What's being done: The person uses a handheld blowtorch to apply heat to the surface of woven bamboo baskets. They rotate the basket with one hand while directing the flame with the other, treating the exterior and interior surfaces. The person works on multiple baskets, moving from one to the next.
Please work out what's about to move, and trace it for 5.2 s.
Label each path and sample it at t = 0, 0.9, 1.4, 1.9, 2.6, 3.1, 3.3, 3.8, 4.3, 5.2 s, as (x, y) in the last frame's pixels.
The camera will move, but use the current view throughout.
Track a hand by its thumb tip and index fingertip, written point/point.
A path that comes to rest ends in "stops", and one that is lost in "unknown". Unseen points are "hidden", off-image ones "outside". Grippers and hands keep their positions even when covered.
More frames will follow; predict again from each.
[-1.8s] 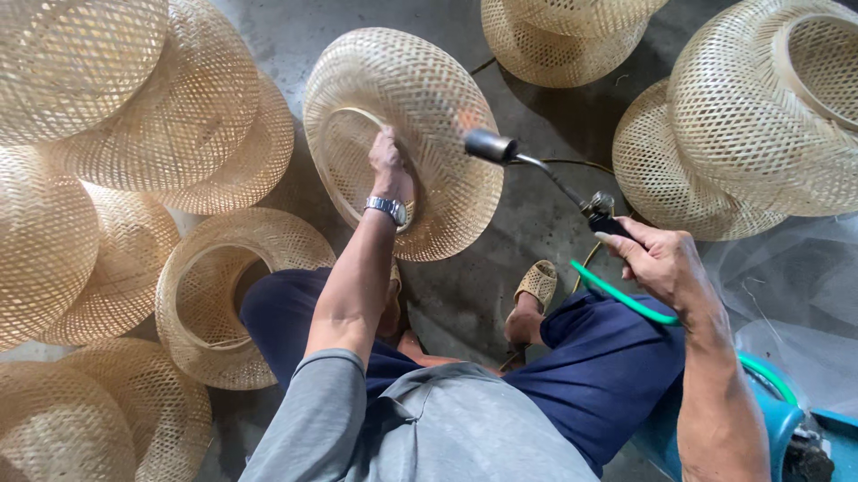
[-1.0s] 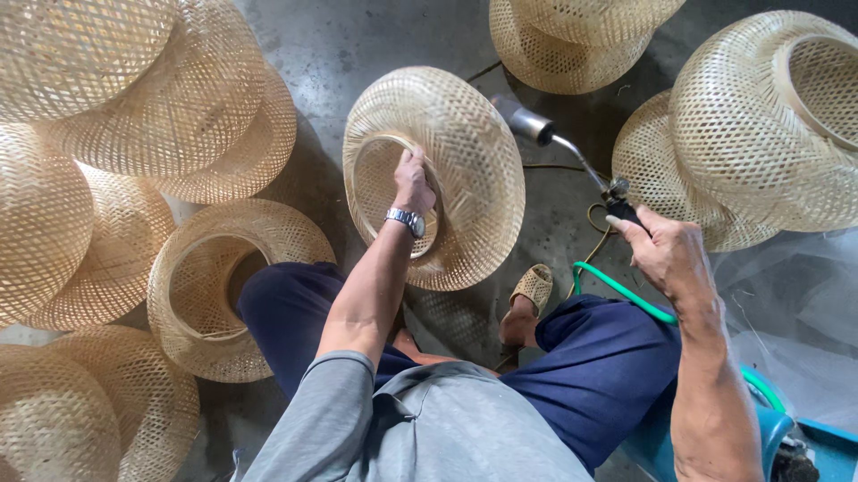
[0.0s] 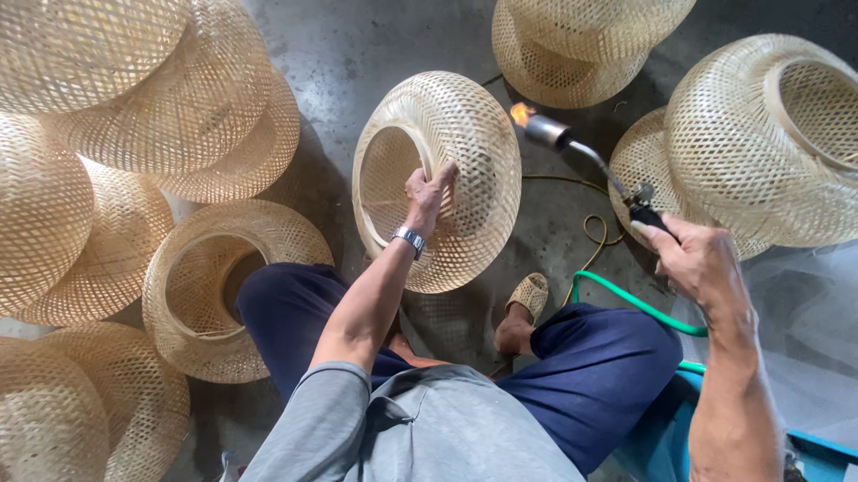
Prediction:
gas blowtorch with green hose: (601, 165) (566, 180) (536, 188) (520, 192) (650, 206) (628, 189) (646, 176) (690, 164) (697, 172) (650, 199)
woven bamboo basket: (437, 182) (438, 180) (499, 176) (538, 181) (438, 164) (406, 159) (422, 158) (448, 180) (413, 116) outside
left hand: (452, 165)/(447, 170) (449, 243)/(448, 205) (440, 250)/(458, 232) (445, 225)/(444, 225) (396, 235)/(411, 209) (381, 205)/(362, 178) (377, 200)/(351, 175) (322, 195)/(351, 172) (261, 187)/(301, 171) (314, 44)/(332, 13)
right hand: (645, 229)/(646, 223) (610, 221)/(614, 224) (566, 230)/(568, 221) (550, 238)/(549, 228) (672, 278)/(665, 292) (663, 249)/(649, 253) (685, 236)/(668, 235) (738, 213)/(717, 211) (735, 230)/(712, 223) (682, 243)/(663, 237)

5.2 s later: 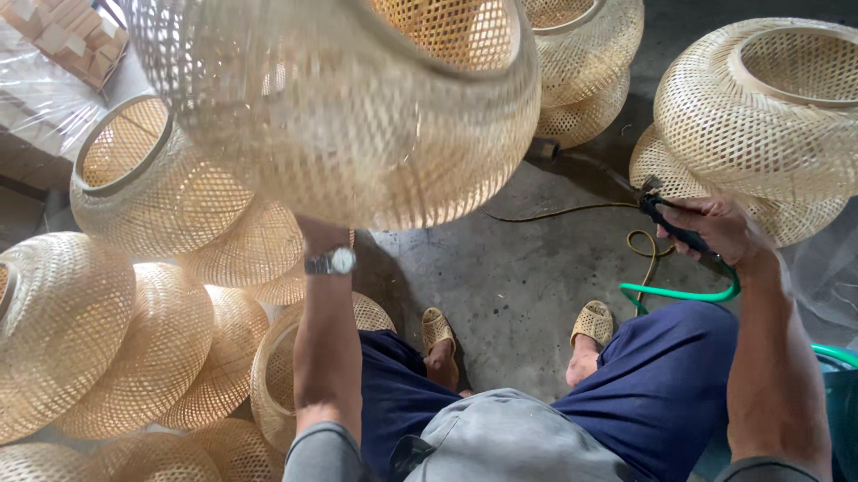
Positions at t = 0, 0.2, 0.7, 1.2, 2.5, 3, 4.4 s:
gas blowtorch with green hose: (623, 183) (601, 198) (565, 206) (539, 164) (584, 148) (590, 159) (696, 108)
woven bamboo basket: (335, 87) (341, 79) (362, 108) (384, 158) (422, 207) (412, 215) (435, 232)
left hand: (304, 162)/(314, 138) (298, 137)/(302, 114) (324, 159)/(305, 142) (354, 203)/(345, 189) (367, 232)/(364, 209) (381, 233)/(375, 207) (346, 253)/(357, 235)
right hand: (668, 212)/(654, 213) (663, 225)/(648, 223) (634, 239)/(621, 230) (604, 221)/(595, 200) (686, 185)/(674, 160) (675, 186)/(664, 159) (798, 142)/(803, 159)

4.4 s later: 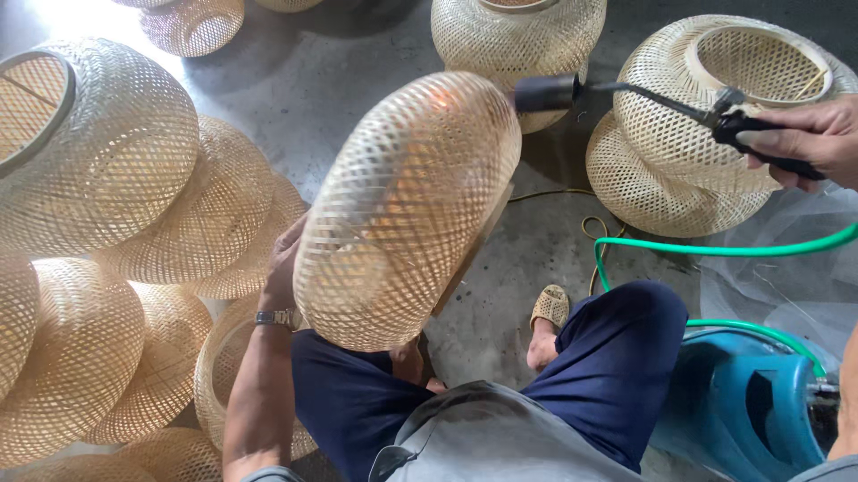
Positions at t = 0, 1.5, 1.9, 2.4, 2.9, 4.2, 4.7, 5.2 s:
gas blowtorch with green hose: (664, 102) (617, 173) (594, 159) (568, 142) (548, 120) (594, 78) hidden hidden
woven bamboo basket: (408, 210) (331, 112) (344, 138) (355, 162) (383, 170) (319, 110) (209, 282) (208, 341)
left hand: (310, 230)/(322, 211) (295, 204)/(313, 174) (310, 222)/(320, 203) (302, 251)/(320, 238) (329, 219)/(325, 198) (197, 147)/(174, 103) (108, 281)/(131, 290) (179, 330)/(197, 343)
right hand: (748, 139)/(748, 155) (698, 204)/(683, 198) (659, 200)/(644, 188) (614, 167)/(614, 180) (630, 152)/(617, 152) (642, 140)/(642, 162) unknown

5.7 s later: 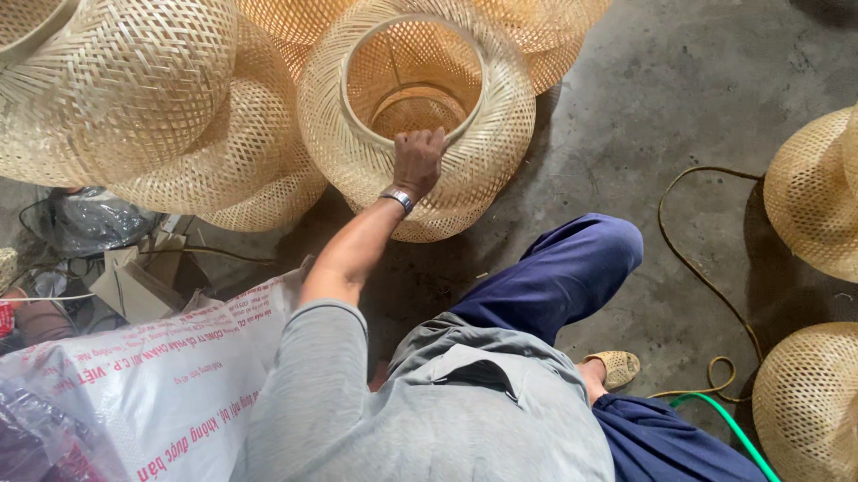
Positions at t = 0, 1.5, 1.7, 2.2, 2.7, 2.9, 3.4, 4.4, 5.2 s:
gas blowtorch with green hose: hidden outside outside (783, 328) (770, 309) (765, 300) (783, 298) outside outside
woven bamboo basket: (417, 107) (612, 131) stops
left hand: (443, 142)/(441, 134) (649, 274)/(689, 237) (653, 291)/(700, 263) (702, 366)/(705, 359) (715, 351)/(708, 358) (724, 346)/(718, 348) (731, 347)/(725, 346) (736, 344)/(743, 325) (779, 389)/outside
right hand: (856, 434)/(841, 430) (831, 466)/(847, 477) (780, 452)/(792, 456) (669, 346)/(695, 344) (684, 358)/(717, 348) (692, 365)/(730, 367) (688, 348)/(733, 338) (797, 369)/(786, 371) outside

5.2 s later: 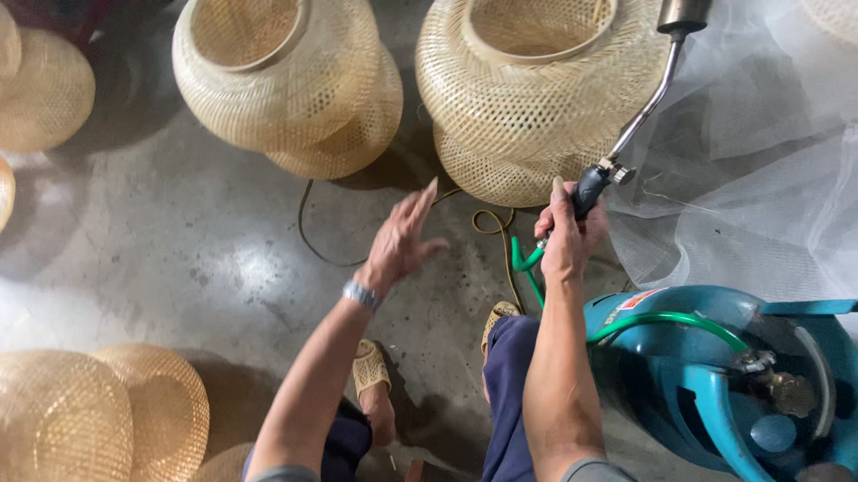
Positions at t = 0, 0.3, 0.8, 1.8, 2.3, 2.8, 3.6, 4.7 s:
gas blowtorch with green hose: (637, 118) (661, 104) (662, 93) (697, 93) (590, 110) (492, 154) (454, 255) (473, 258)
woven bamboo basket: (543, 67) (543, 67) (531, 48) (449, 107) (369, 291) (379, 273) (376, 294) (376, 294)
left hand: (446, 249)/(431, 184) (488, 160)/(500, 72) (507, 129)/(519, 48) (418, 222)/(427, 135) (399, 357)/(380, 301) (428, 346)/(408, 313) (299, 450)/(248, 437) (308, 411)/(279, 401)
right hand: (559, 186)/(565, 193) (567, 179)/(570, 184) (569, 170)/(568, 174) (601, 166)/(604, 176) (544, 193)/(550, 203) (499, 216)/(517, 229) (488, 275)/(511, 266) (511, 278)/(531, 265)

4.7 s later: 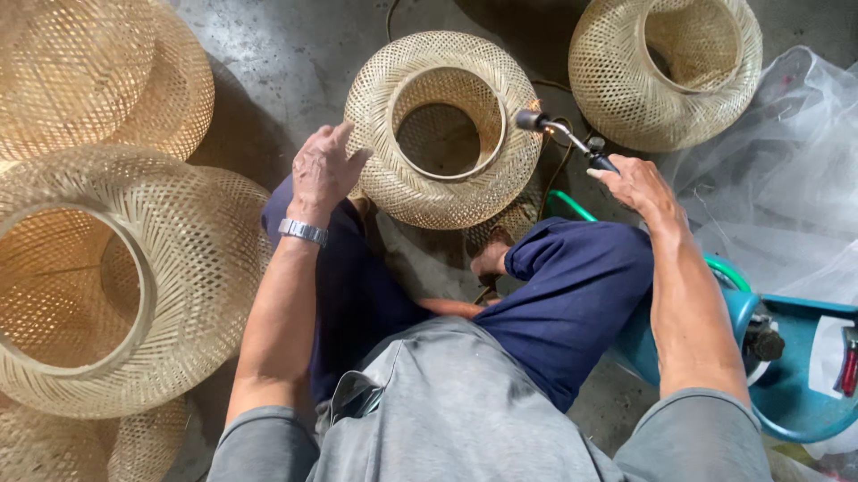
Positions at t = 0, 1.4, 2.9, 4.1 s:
gas blowtorch with green hose: (571, 138) (524, 45) (498, 38) (390, 85)
left hand: (367, 151)/(349, 123) (365, 42)/(349, 74) (325, 32)/(315, 71) (310, 34)/(306, 74)
right hand: (592, 171)/(609, 174) (549, 65)/(570, 73) (519, 64)/(536, 59) (416, 107)/(431, 102)

